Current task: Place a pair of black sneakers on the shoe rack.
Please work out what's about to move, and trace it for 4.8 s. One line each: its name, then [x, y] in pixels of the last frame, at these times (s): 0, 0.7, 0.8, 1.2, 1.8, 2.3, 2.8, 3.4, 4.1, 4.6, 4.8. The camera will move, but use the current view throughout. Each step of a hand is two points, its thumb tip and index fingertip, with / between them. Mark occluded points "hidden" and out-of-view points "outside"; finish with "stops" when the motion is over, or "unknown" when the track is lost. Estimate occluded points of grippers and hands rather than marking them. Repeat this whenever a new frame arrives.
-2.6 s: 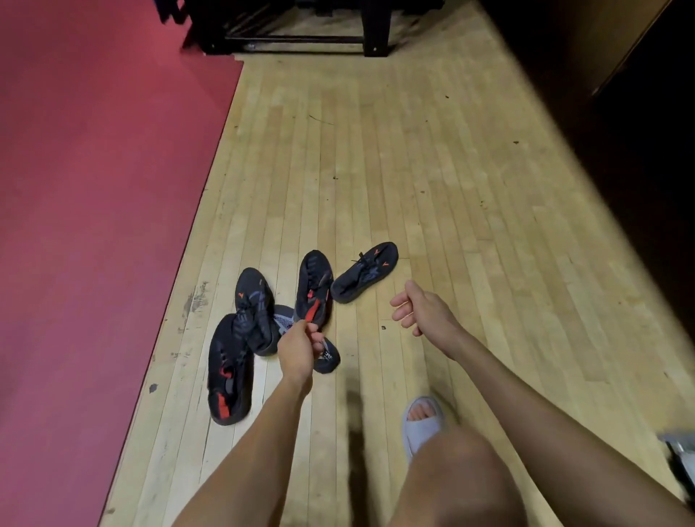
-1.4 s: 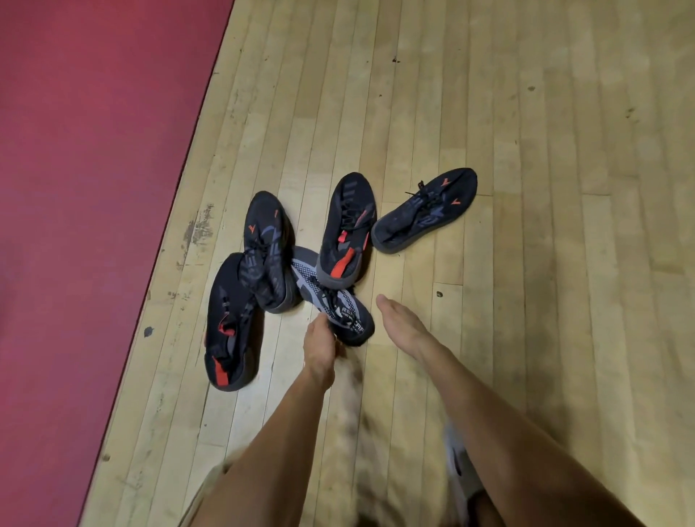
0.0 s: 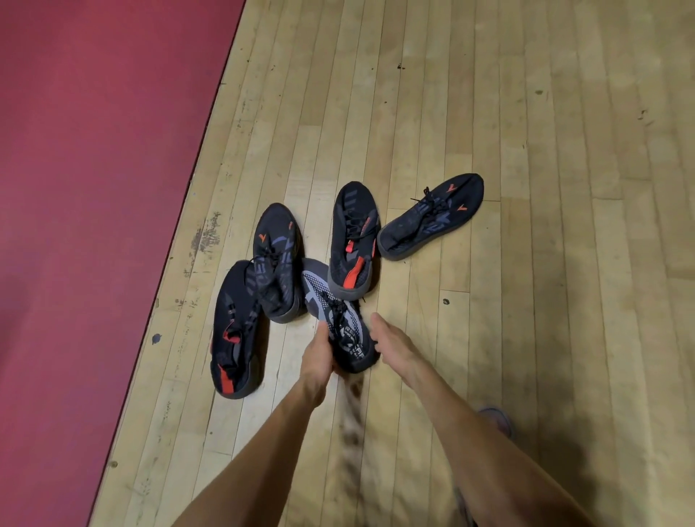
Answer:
black sneaker with grey mesh pattern: [341, 318] [493, 352] [575, 348] hidden hidden hidden hidden hidden hidden hidden hidden
left hand: [323, 318]/[345, 323] [454, 353]/[491, 390] [526, 360]/[587, 395] unknown
right hand: [375, 308]/[366, 322] [529, 366]/[495, 366] [621, 385]/[564, 368] unknown

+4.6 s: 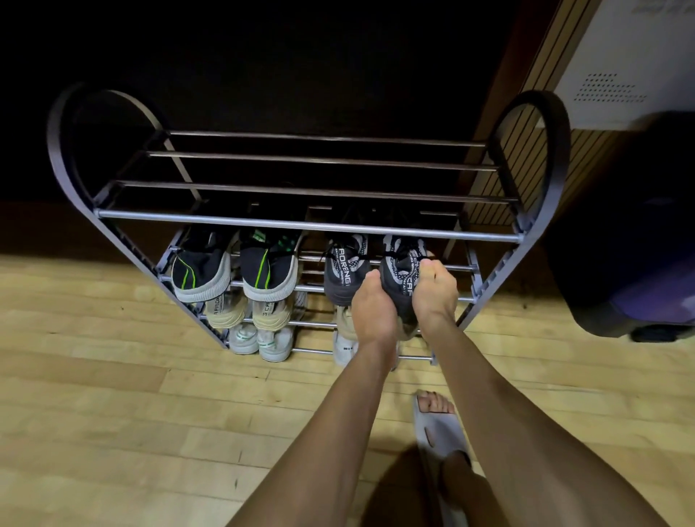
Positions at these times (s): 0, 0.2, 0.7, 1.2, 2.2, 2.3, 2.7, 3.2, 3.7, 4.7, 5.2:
left hand: [381, 276]/[402, 281] [380, 277]/[401, 290] [375, 276]/[394, 275] [343, 274]/[372, 271] unknown
right hand: [428, 260]/[415, 268] [431, 260]/[421, 266] [422, 264]/[418, 264] [438, 278]/[419, 271] unknown

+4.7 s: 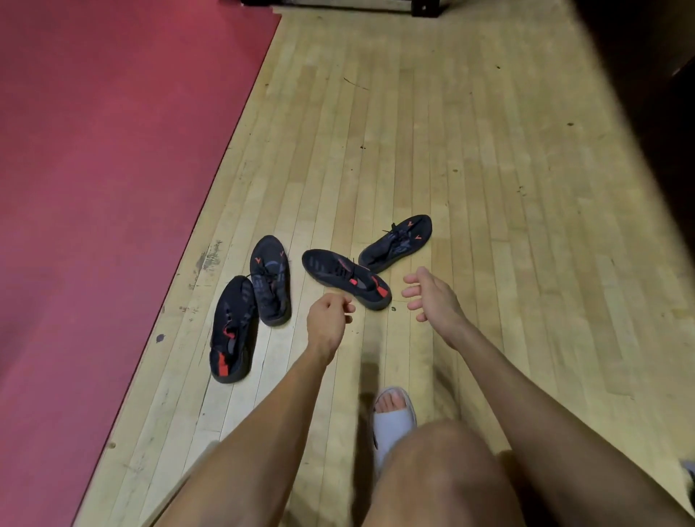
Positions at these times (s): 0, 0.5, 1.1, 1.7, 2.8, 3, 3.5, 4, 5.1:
black sneaker with red heel tab: [232, 329] [232, 329] [232, 329] [232, 321] [326, 259] [396, 280] [633, 364] outside outside
left hand: [337, 301]/[353, 303] [283, 325]/[295, 323] [235, 348]/[235, 347] [232, 356]/[227, 358] [310, 247]/[320, 243] [389, 251]/[403, 255] outside outside outside
right hand: [420, 270]/[403, 280] [359, 286]/[349, 295] [307, 306]/[304, 322] [313, 307]/[309, 319] [355, 234]/[339, 252] [407, 251]/[388, 257] [645, 359]/[632, 336] outside outside

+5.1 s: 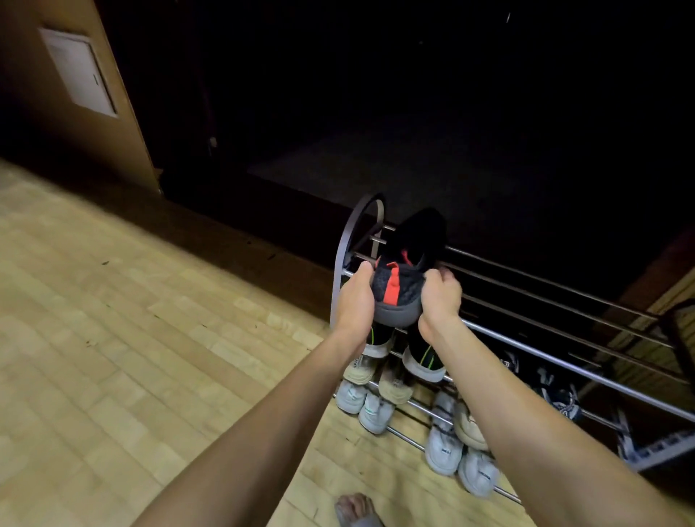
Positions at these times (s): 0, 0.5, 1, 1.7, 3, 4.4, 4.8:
black sneaker with red heel tab: [405, 268] [395, 257] stops
left hand: [370, 271]/[385, 289] [365, 253]/[376, 260] [336, 239]/[352, 230] unknown
right hand: [427, 275]/[426, 264] [413, 256]/[411, 249] [434, 245]/[416, 239] [194, 338]/outside outside outside outside

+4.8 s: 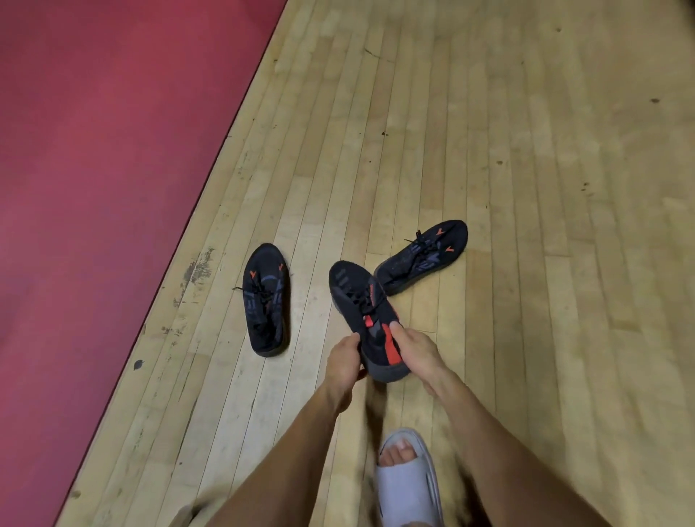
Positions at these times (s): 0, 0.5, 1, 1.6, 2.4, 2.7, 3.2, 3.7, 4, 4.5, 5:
black sneaker with red heel tab: [368, 319] [458, 247] hidden hidden hidden hidden hidden hidden hidden hidden hidden
left hand: [358, 338]/[378, 346] [426, 309]/[472, 316] unknown
right hand: [394, 322]/[384, 336] [523, 306]/[477, 313] unknown

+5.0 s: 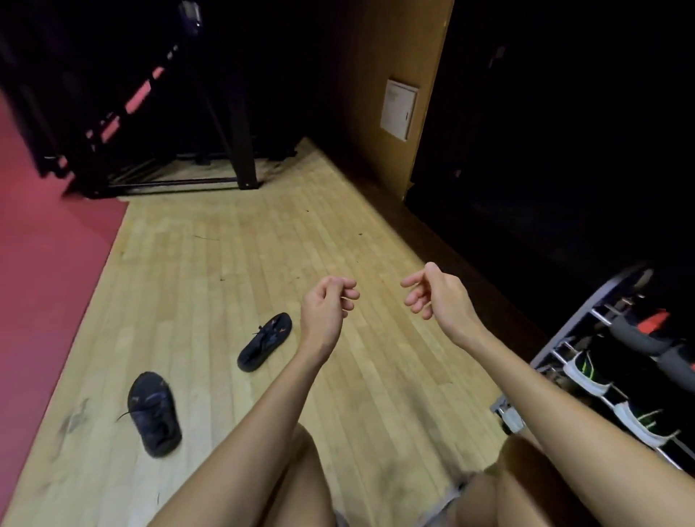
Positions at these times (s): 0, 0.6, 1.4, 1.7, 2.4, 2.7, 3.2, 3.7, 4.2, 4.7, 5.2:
black sneaker with orange toe marks: [154, 413] [154, 413] [154, 413] [154, 413] [157, 414] [198, 387] [294, 334] [384, 289] [488, 276] [661, 330] outside
left hand: [335, 283]/[355, 286] [207, 333]/[224, 331] [164, 415]/[171, 417] [157, 440]/[155, 443] [168, 418]/[165, 423] [186, 371]/[184, 371] [285, 315]/[279, 321] [358, 269]/[370, 283] [442, 259]/[467, 262] [603, 309]/[629, 316] outside
right hand: [429, 268]/[403, 288] [294, 291]/[280, 310] [242, 353]/[240, 368] [227, 378]/[227, 395] [240, 377]/[237, 393] [238, 353]/[236, 364] [298, 325]/[290, 332] [395, 285]/[394, 284] [512, 277]/[517, 271] outside outside

